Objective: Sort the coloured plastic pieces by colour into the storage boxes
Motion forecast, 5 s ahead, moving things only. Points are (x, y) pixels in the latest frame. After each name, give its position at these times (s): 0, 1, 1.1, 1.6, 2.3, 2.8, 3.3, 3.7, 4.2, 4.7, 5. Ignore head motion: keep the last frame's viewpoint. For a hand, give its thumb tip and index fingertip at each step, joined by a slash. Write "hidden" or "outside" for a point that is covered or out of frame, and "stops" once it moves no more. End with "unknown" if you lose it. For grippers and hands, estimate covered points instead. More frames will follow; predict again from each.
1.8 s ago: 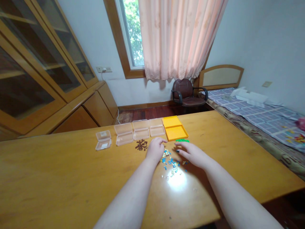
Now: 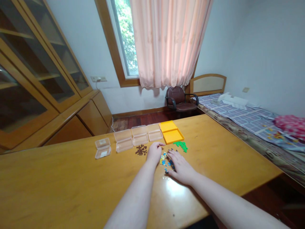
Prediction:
pile of blue, yellow and white plastic pieces: (165, 162) (158, 159) (159, 159) (158, 158) (157, 157) (159, 158) stops
left hand: (158, 148)/(163, 146) (143, 142)/(146, 139) (144, 145)/(147, 142) (140, 142)/(144, 139) (145, 143)/(147, 138) (152, 150)/(157, 149) (154, 151)/(158, 150) (155, 152)/(159, 152) (154, 152)/(159, 146) (154, 151)/(158, 149) (154, 151)/(158, 151)
right hand: (167, 173)/(167, 155) (158, 167)/(152, 152) (161, 175)/(153, 151) (162, 179)/(161, 155) (159, 152)/(155, 151) (163, 145)/(160, 140) (168, 151)/(162, 150) (166, 148)/(160, 145) (166, 151)/(162, 152) (166, 147)/(160, 146) (163, 149)/(159, 148)

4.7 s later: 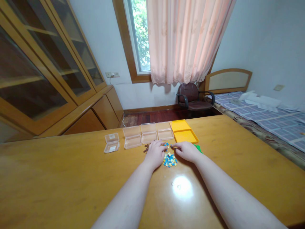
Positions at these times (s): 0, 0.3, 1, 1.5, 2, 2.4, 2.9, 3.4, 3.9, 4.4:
left hand: (163, 151)/(168, 150) (164, 151)/(168, 152) (166, 153)/(171, 155) (166, 153)/(170, 154) (164, 152)/(169, 150) (164, 152)/(169, 149) (163, 151)/(168, 148) (164, 152)/(167, 154) (166, 155)/(172, 158) (164, 153)/(170, 155)
right hand: (177, 149)/(171, 146) (174, 151)/(169, 148) (177, 150)/(171, 151) (176, 152)/(171, 153) (176, 149)/(169, 147) (176, 149)/(170, 147) (177, 152)/(172, 153) (177, 153)/(171, 155) (176, 151)/(170, 151) (177, 155)/(172, 158)

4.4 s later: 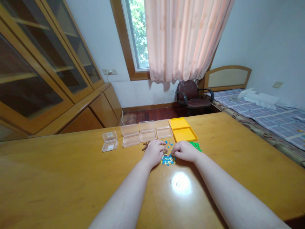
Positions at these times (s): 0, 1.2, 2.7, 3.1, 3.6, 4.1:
right hand: (175, 153)/(170, 156) (174, 149)/(169, 149) (174, 156)/(169, 158) (174, 156)/(167, 157) stops

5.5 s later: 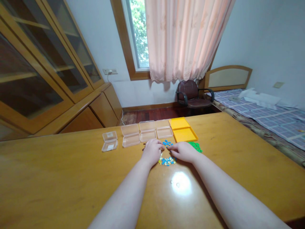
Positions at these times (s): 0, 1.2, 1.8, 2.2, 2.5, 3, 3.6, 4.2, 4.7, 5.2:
left hand: (160, 149)/(165, 150) (162, 150)/(166, 154) (163, 152)/(168, 155) (164, 153)/(170, 155) (161, 150)/(167, 148) (166, 155)/(173, 154) (162, 150)/(167, 145) (166, 152)/(172, 153) (166, 155)/(173, 157) (166, 156)/(172, 156)
right hand: (172, 152)/(168, 151) (174, 154)/(178, 159) (171, 149)/(171, 151) (173, 147)/(173, 151) (172, 150)/(176, 156) (173, 144)/(175, 150) (173, 146)/(176, 152) (175, 148)/(177, 153) (176, 151)/(179, 156) (176, 150)/(179, 155)

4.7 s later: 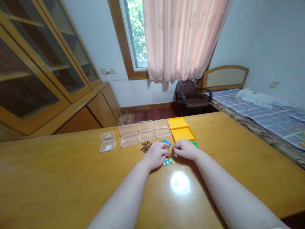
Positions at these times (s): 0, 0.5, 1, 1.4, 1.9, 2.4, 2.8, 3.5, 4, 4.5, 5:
left hand: (165, 155)/(172, 157) (165, 156)/(171, 156) (160, 149)/(165, 145) (163, 151)/(168, 152) (161, 151)/(167, 145) (160, 150)/(166, 149) (160, 149)/(166, 148) (161, 150)/(166, 154) (162, 152)/(165, 156) (161, 150)/(166, 152) (160, 150)/(166, 150)
right hand: (175, 150)/(178, 155) (175, 149)/(178, 154) (175, 156)/(178, 160) (174, 150)/(177, 156) (174, 151)/(174, 156) (173, 158)/(175, 162) (172, 157)/(169, 159) (172, 154)/(171, 157) (173, 152)/(171, 155) (172, 151)/(173, 156) (172, 153)/(169, 154)

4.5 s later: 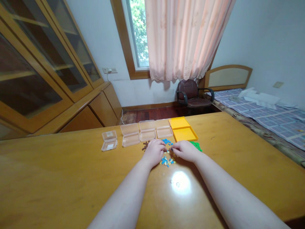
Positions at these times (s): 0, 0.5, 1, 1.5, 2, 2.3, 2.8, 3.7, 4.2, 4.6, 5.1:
right hand: (173, 151)/(174, 155) (173, 153)/(170, 154) (173, 151)/(168, 150) stops

